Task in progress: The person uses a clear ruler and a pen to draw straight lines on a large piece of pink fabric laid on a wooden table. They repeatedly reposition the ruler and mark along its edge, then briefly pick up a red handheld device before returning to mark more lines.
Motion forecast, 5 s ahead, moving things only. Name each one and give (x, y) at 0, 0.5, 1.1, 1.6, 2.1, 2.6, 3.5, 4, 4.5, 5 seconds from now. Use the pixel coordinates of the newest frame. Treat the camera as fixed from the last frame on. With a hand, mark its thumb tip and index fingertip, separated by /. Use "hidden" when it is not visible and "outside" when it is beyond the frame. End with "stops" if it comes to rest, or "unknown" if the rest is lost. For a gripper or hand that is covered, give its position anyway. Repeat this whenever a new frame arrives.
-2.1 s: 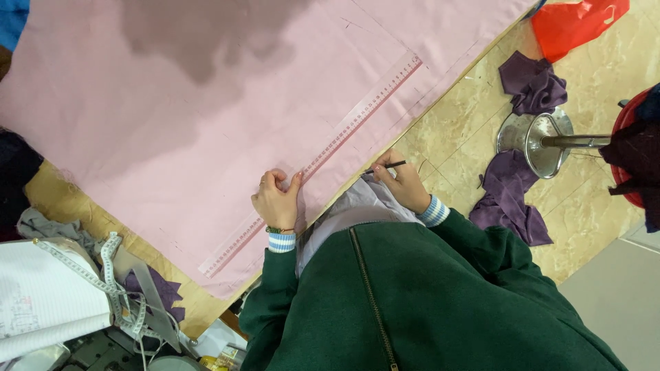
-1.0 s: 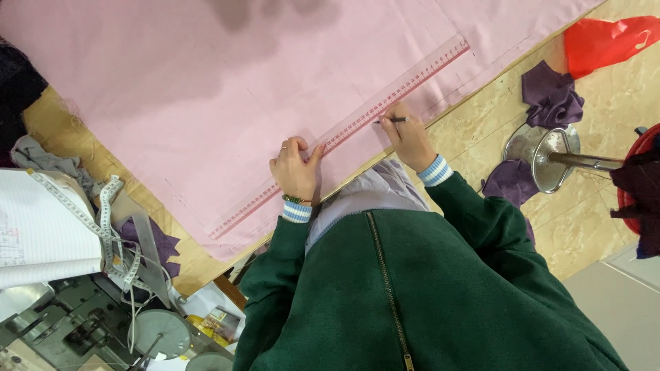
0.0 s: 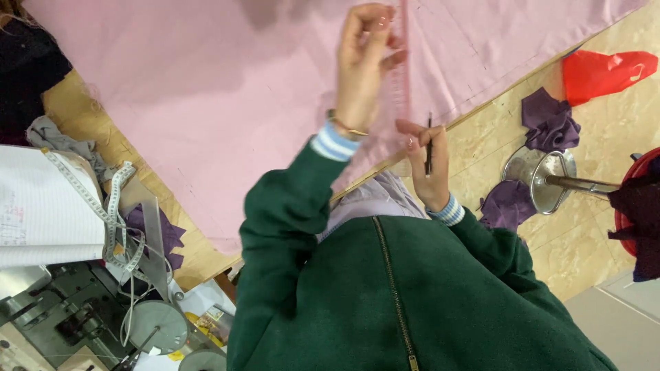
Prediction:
clear ruler with red markings: (396, 57) (350, 87) (352, 87) (355, 93) (352, 89) (347, 83) (337, 58) (337, 59) (336, 62) (337, 69)
thin black pen: (429, 146) (429, 186) (430, 181) (431, 178) (435, 173) (377, 35) (349, 30) outside (393, 94) (423, 166)
left hand: (389, 22)/(385, 19) (353, 73)/(305, 35) (347, 74)/(312, 28) (347, 73)/(311, 31) (347, 73)/(310, 29) (326, 52)/(309, 27) (336, 52)/outside (338, 54)/outside (336, 55)/outside (329, 51)/(299, 8)
right hand: (413, 140)/(420, 148) (412, 179)/(426, 192) (412, 177)/(426, 187) (413, 174)/(428, 185) (416, 170)/(427, 173) (367, 33)/(367, 34) (340, 29)/(336, 37) outside (379, 98)/(380, 104) (412, 162)/(411, 158)

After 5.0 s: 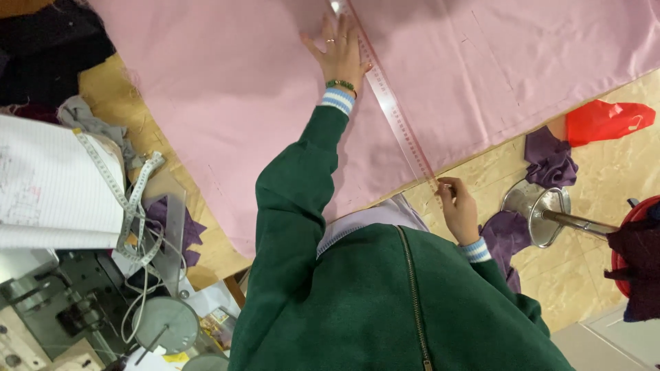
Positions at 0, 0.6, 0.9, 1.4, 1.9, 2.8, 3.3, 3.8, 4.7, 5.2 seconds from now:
clear ruler with red markings: (379, 88) (309, 133) (295, 109) (350, 113) (389, 112) (441, 115) (435, 122) (408, 123) stops
thin black pen: (452, 191) (419, 200) (406, 191) (427, 199) (450, 198) (474, 190) (469, 190) (455, 193) (458, 183) (460, 185)
left hand: (372, 69)/(351, 26) (310, 146)/(314, 135) (346, 159)/(351, 155) (388, 171)/(388, 164) (384, 134)/(373, 100) (402, 164)/(399, 130) (366, 169)/(359, 141) (390, 197)/(388, 162) (410, 149)/(406, 113) (411, 154)/(406, 117)
right hand: (442, 186)/(440, 181) (405, 192)/(400, 198) (391, 184)/(387, 187) (416, 191)/(408, 197) (444, 188)/(437, 195) (468, 177)/(458, 184) (461, 177)/(452, 181) (446, 181)/(439, 185) (447, 177)/(446, 180) (452, 177)/(447, 181)

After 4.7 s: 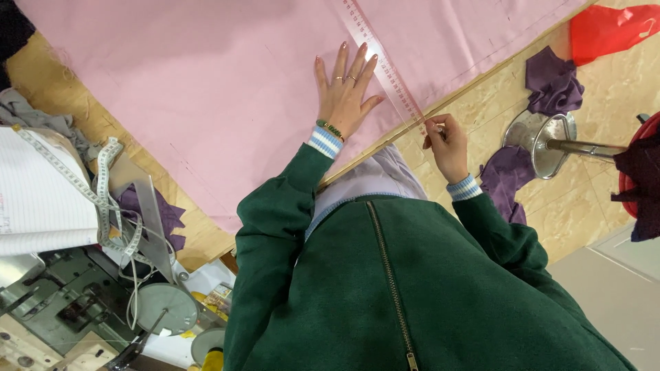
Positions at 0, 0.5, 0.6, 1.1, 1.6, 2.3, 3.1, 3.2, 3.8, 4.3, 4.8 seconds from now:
clear ruler with red markings: (377, 62) (379, 62) (379, 64) (396, 93) (397, 94) (396, 95) (395, 91) (396, 91) (396, 92) (400, 98) (399, 92)
thin black pen: (441, 128) (443, 129) (446, 133) (457, 148) (458, 150) (458, 153) (456, 148) (456, 147) (455, 146) (436, 59) outside
left hand: (385, 96)/(374, 55) (387, 102)/(376, 59) (389, 109)/(378, 66) (398, 124)/(384, 92) (399, 125)/(385, 93) (398, 129)/(389, 93) (396, 124)/(390, 91) (395, 124)/(389, 92) (396, 124)/(390, 92) (387, 65)/(366, 43) (387, 57)/outside
right hand: (429, 122)/(428, 126) (434, 121)/(429, 127) (437, 123)/(431, 133) (448, 134)/(438, 148) (449, 136)/(439, 149) (449, 139)/(440, 154) (447, 135)/(437, 145) (447, 135)/(437, 145) (446, 133)/(436, 144) (471, 33)/(444, 35) outside

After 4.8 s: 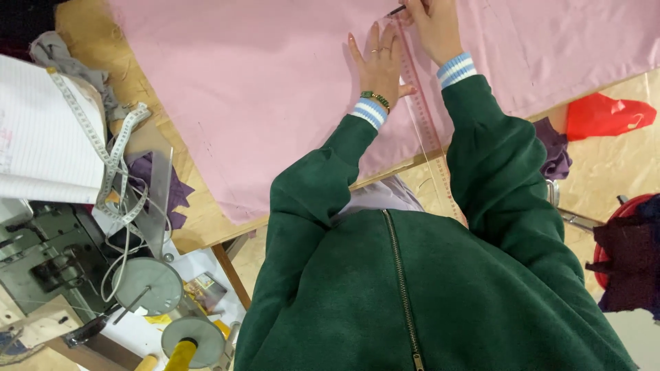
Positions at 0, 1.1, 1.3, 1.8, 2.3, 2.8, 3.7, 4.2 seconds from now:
clear ruler with red markings: (422, 124) (423, 129) (422, 114) (349, 90) (246, 234) (412, 138) (356, 177) (344, 178)
thin black pen: (402, 8) (460, 189) (460, 189) (430, 144) (430, 151) (426, 125) (427, 127) (423, 142)
left hand: (417, 90)/(399, 32) (415, 93)/(392, 33) (411, 81)/(380, 36) (353, 113)/(368, 106) (254, 252)/(270, 244) (405, 187)/(401, 189) (363, 194)/(358, 199) (351, 196)/(347, 201)
right hand: outside (449, 180)/(442, 183) (450, 176)/(441, 182) (406, 143)/(393, 138) (413, 167)/(400, 167) (409, 131)/(397, 137) (411, 133)/(397, 128) (407, 149)/(393, 146)

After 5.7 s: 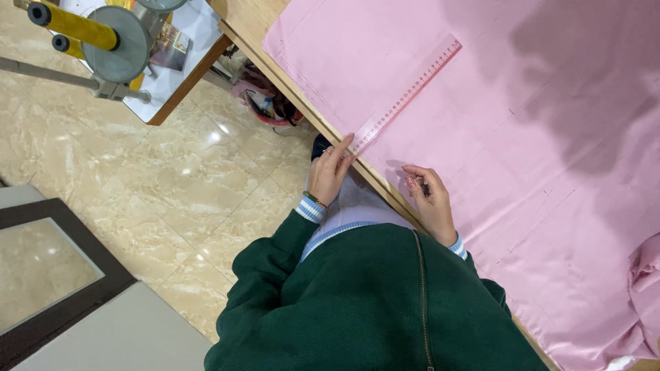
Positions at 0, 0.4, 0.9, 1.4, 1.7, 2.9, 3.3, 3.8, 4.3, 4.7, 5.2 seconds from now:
clear ruler with red markings: (357, 147) (356, 146) (356, 143) (358, 143) (359, 144) (353, 149) (352, 149) (351, 152) (349, 151) (300, 109) (266, 73)
thin black pen: (425, 188) (424, 187) (423, 184) (424, 186) (424, 185) (469, 89) (475, 63) (475, 62) (490, 77) (458, 130) (398, 88)
left hand: (352, 156)/(353, 137) (353, 157)/(350, 134) (351, 157)/(353, 140) (352, 159)/(353, 141) (351, 159)/(353, 142) (347, 163)/(343, 145) (347, 162)/(344, 145) (347, 162)/(343, 146) (344, 162)/(342, 145) (293, 122)/(291, 108) (265, 81)/(263, 66)
right hand: (409, 178)/(404, 168) (410, 177)/(406, 166) (408, 177)/(403, 166) (410, 176)/(405, 167) (410, 178)/(405, 168) (483, 90)/(472, 85) (487, 63)/(475, 58) (488, 58)/(474, 59) (509, 76)/(496, 75) (486, 118)/(463, 126) (425, 61)/(406, 82)

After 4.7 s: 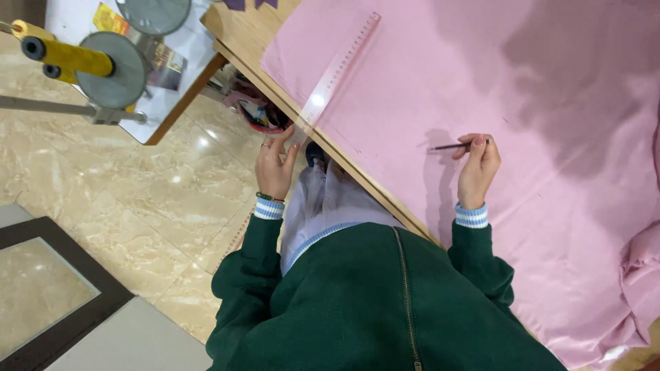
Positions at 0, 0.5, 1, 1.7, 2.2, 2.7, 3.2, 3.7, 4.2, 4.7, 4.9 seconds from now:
clear ruler with red markings: (301, 129) (266, 96) (260, 77) (262, 75) (266, 80) (268, 77) (268, 73) (272, 70) stops
thin black pen: (457, 145) (398, 108) (377, 94) (374, 88) (375, 84) (372, 88) (370, 88) (366, 80) outside outside outside
left hand: (295, 143)/(293, 128) (266, 104)/(263, 89) (262, 88)/(259, 71) (262, 86)/(258, 69) (263, 95)/(260, 77) (267, 89)/(263, 71) (270, 81)/(268, 62) stops
right hand: (484, 134)/(462, 141) (424, 84)/(406, 102) (399, 68)/(385, 88) (395, 62)/(382, 82) (394, 68)/(382, 81) (391, 71)/(380, 84) (388, 71)/(377, 82) (381, 62)/(370, 75) outside outside outside

